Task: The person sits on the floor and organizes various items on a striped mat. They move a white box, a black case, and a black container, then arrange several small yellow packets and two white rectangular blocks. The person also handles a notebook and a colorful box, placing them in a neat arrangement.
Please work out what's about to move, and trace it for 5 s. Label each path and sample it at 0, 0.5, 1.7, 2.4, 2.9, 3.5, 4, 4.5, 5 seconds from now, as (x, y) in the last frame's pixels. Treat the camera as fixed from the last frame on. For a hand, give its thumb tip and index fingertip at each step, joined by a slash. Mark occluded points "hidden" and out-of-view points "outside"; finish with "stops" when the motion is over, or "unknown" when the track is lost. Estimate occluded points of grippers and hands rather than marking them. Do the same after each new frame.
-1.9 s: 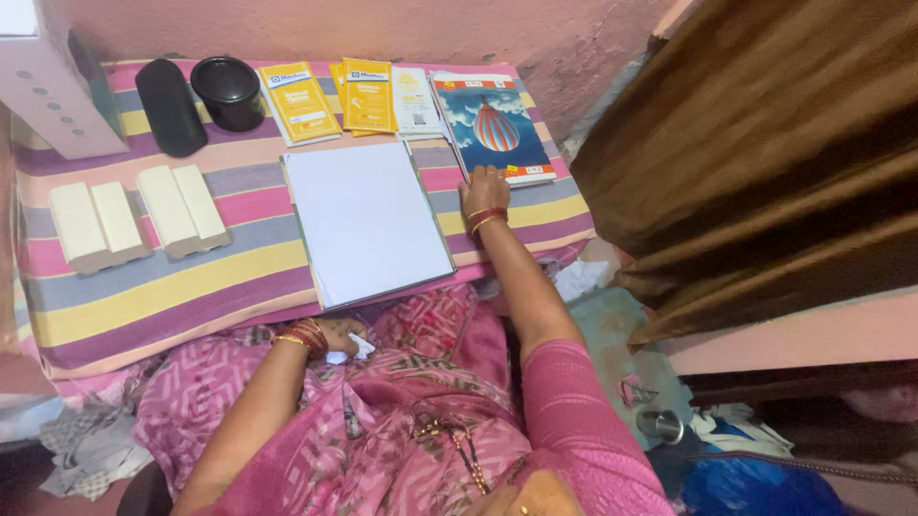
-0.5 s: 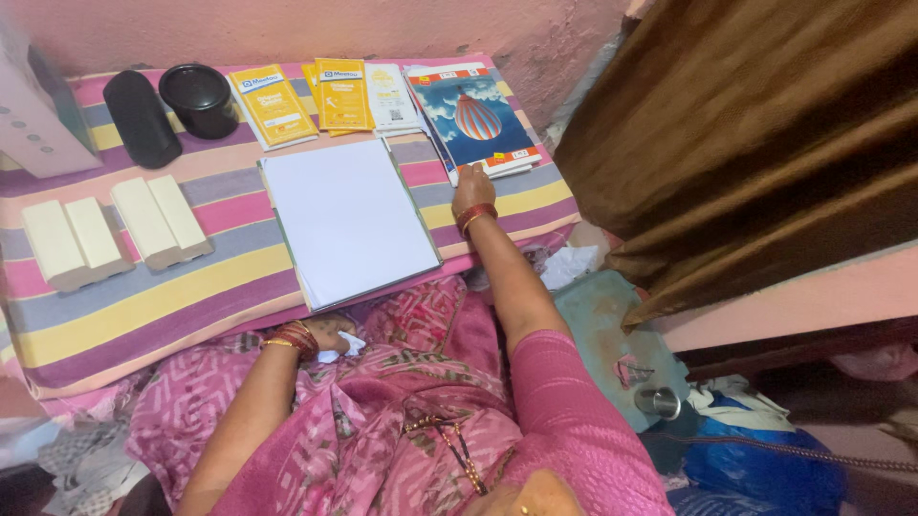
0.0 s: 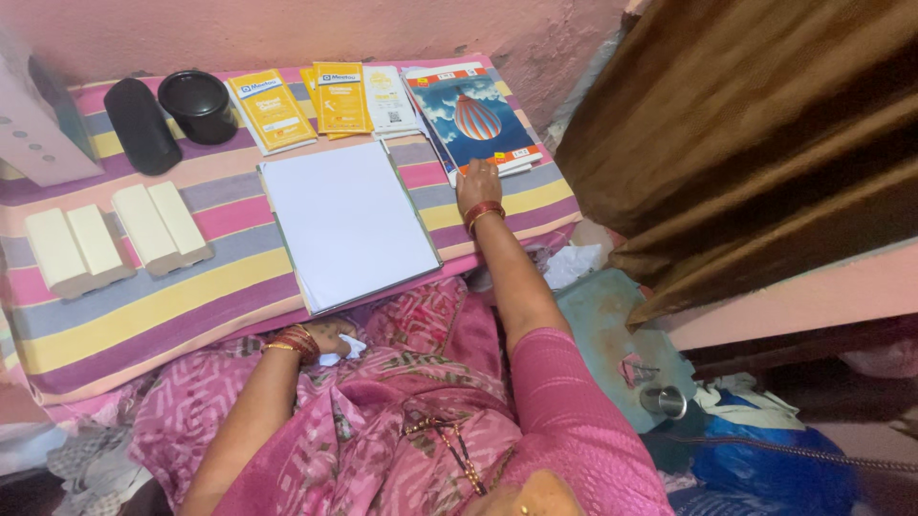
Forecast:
hot-air balloon notebook: (475, 118) (482, 131) (479, 189) (376, 175) (342, 217) stops
notebook with colorful face cover: hidden (458, 129) (458, 129) (458, 129) (458, 129) (458, 129) (457, 116) (478, 147) (482, 201)
right hand: (458, 177)/(472, 165) (488, 184)/(487, 181) (514, 211)/(519, 212) (442, 201)/(436, 185) (397, 234)/(402, 231) (395, 237)/(419, 218) (442, 169)/(460, 151) (486, 193)/(484, 182) (503, 217)/(530, 203)

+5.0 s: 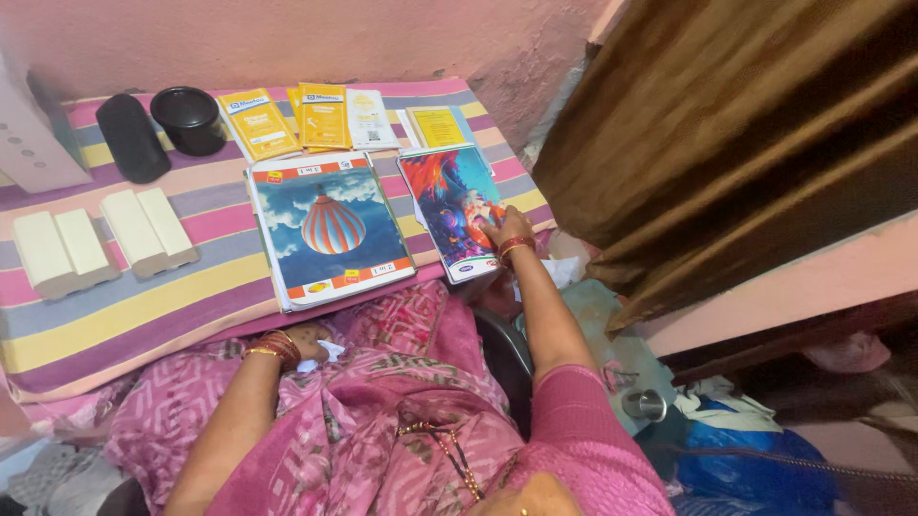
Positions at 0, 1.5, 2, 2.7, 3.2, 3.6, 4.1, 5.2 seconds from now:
notebook with colorful face cover: (459, 211) (307, 231) (304, 227) (284, 220) stops
small yellow and blue book: (440, 128) (440, 128) (440, 128) (429, 127) (439, 143) (445, 179) (446, 210) (371, 204)
white marbled booklet: (406, 129) (406, 129) (406, 129) (394, 130) (401, 143) (396, 169) (407, 190) (407, 190)
right hand: (480, 228)/(506, 214) (374, 235)/(377, 212) (374, 233)/(387, 217) (415, 172)/(455, 149) (424, 186)/(464, 156) (428, 224)/(469, 186) (434, 256)/(473, 212) (406, 210)/(402, 207)

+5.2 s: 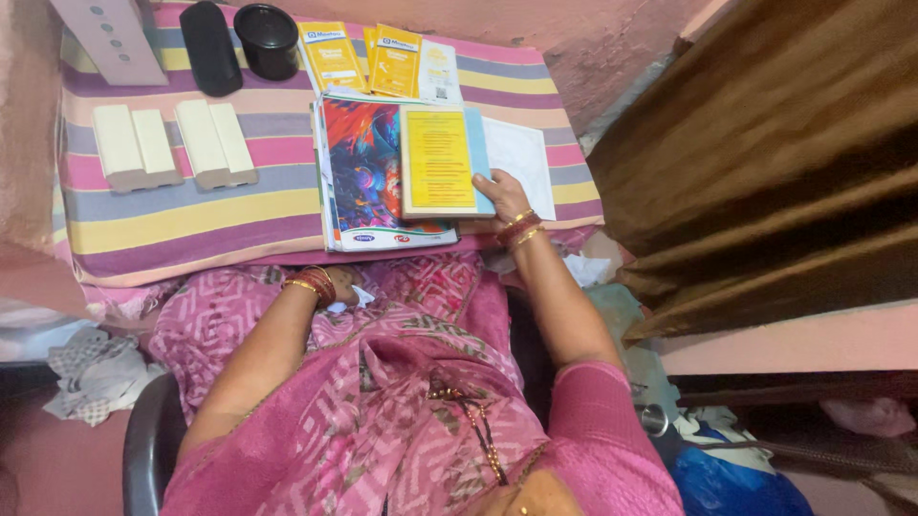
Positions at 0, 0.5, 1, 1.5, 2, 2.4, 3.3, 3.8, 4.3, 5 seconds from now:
small yellow and blue book: (446, 162) (403, 182) (400, 181) (400, 181) (400, 181) (400, 181) hidden hidden hidden hidden
white marbled booklet: (521, 165) (521, 165) (526, 155) (525, 159) (528, 167) (475, 117) (394, 172) (392, 172) (400, 170) (400, 170)
white wiping cloth: (356, 298) (357, 303) (356, 301) (356, 298) (354, 294) (349, 294) (351, 297) (348, 297) (366, 269) (346, 235)
left hand: (353, 304)/(361, 284) (357, 307)/(362, 291) (357, 304)/(361, 291) (357, 303)/(361, 288) (353, 300)/(356, 289) (348, 302)/(352, 289) (350, 304)/(353, 292) (347, 304)/(350, 298) (370, 279)/(371, 266) (334, 211)/(340, 197)
right hand: (476, 176)/(470, 173) (433, 203)/(450, 197) (490, 189)/(521, 170) (509, 200)/(554, 185) (534, 195)/(547, 201) (507, 163)/(508, 156) (424, 250)/(418, 186) (436, 251)/(421, 182) (415, 217)/(417, 178) (397, 206)/(399, 205)

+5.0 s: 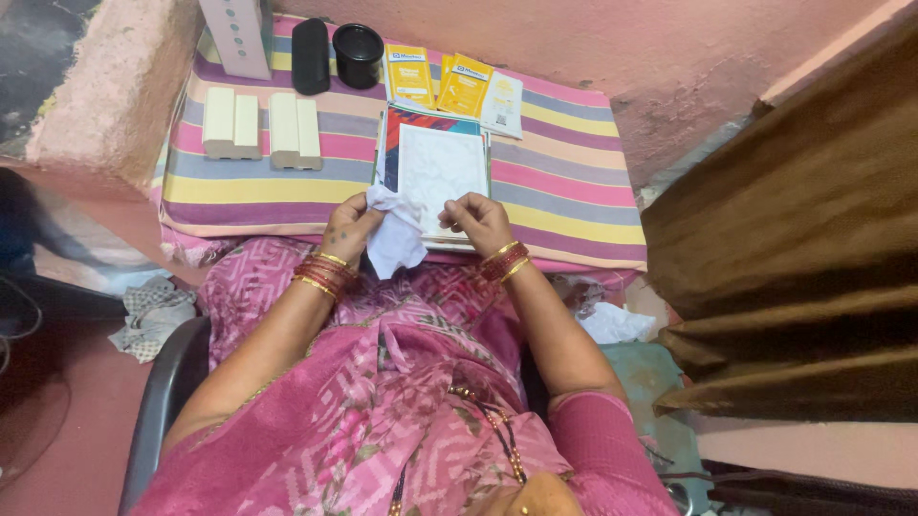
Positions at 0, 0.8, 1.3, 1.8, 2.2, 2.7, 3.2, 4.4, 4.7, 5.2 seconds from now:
white wiping cloth: (393, 232) (393, 254) (427, 239) (621, 221) (558, 162) (696, 226) (552, 133) (610, 110) (550, 140) (586, 148)
left hand: (386, 209)/(394, 198) (376, 214)/(381, 210) (379, 219)/(384, 223) (357, 204)/(353, 214) (370, 208)/(369, 204) (372, 208)/(378, 207) (373, 210)/(379, 209) (376, 209)/(382, 210) (379, 212)/(384, 212) (374, 215)/(379, 217)
right hand: (443, 212)/(445, 213) (432, 272)/(428, 264) (467, 225)/(460, 210) (631, 237)/(627, 237) (584, 194)/(576, 183) (670, 185)/(675, 190) (590, 132)/(575, 144) (634, 123)/(615, 126) (593, 138)/(570, 148) (623, 175)/(596, 177)

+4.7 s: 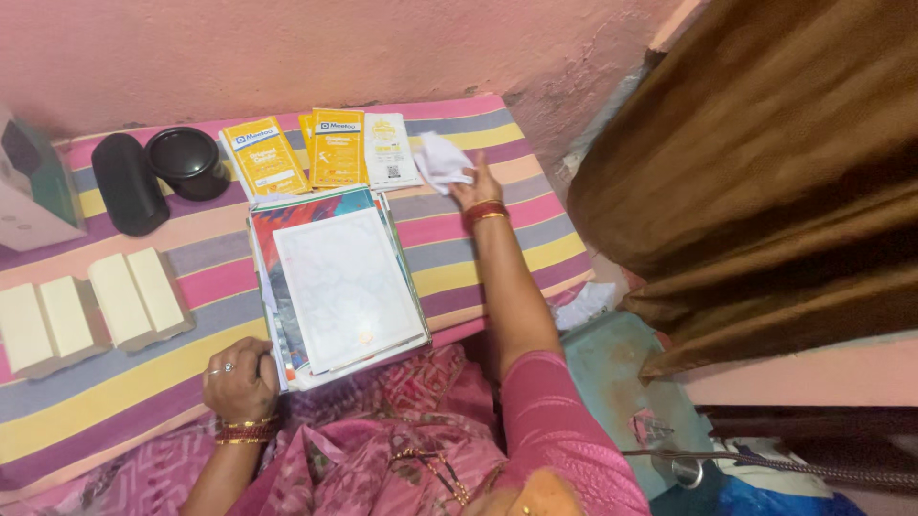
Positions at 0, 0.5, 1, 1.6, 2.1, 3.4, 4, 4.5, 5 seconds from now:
white wiping cloth: (443, 162) (482, 171) (626, 263) (482, 250) (449, 201) (605, 170) (459, 186) (469, 208) (622, 277)
right hand: (488, 150)/(469, 162) (530, 193)/(503, 195) (629, 231)/(606, 240) (528, 247)/(516, 255) (499, 220)/(484, 222) (583, 146)/(583, 178) (508, 176)/(496, 179) (517, 230)/(503, 233) (618, 252)/(611, 259)

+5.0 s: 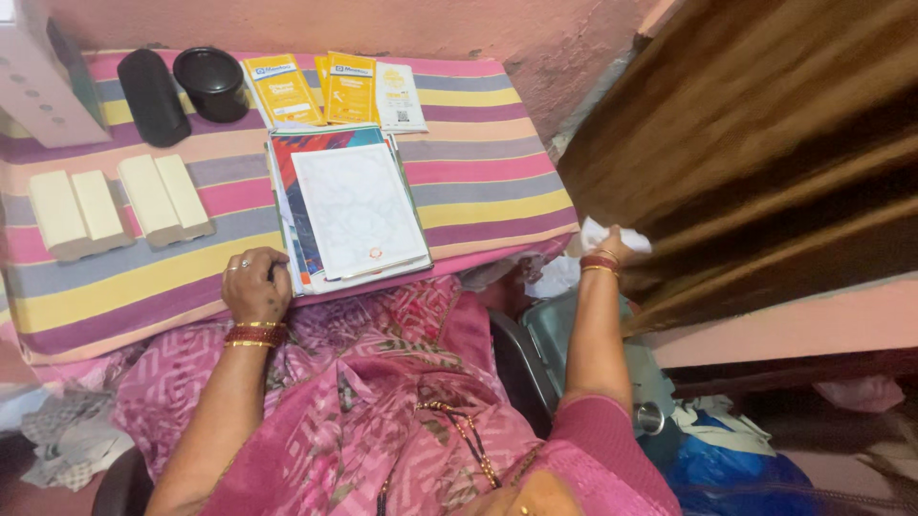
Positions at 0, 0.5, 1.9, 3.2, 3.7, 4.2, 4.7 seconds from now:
white marbled booklet: (357, 209) (357, 209) (448, 138) (493, 141) (483, 137) stops
white wiping cloth: (614, 238) (320, 210) (298, 343) (304, 341) stops
left hand: (275, 268)/(282, 264) (263, 274)/(251, 242) (305, 348)/(314, 334) (305, 340)/(312, 331) (304, 339)/(313, 331) (295, 325)/(315, 325) (299, 328)/(316, 323)
right hand: (612, 213)/(605, 222) (361, 282)/(353, 242) (486, 176)/(494, 163) (485, 188)/(515, 175) (482, 188)/(514, 165) (429, 209)/(459, 174) (345, 272)/(329, 240)

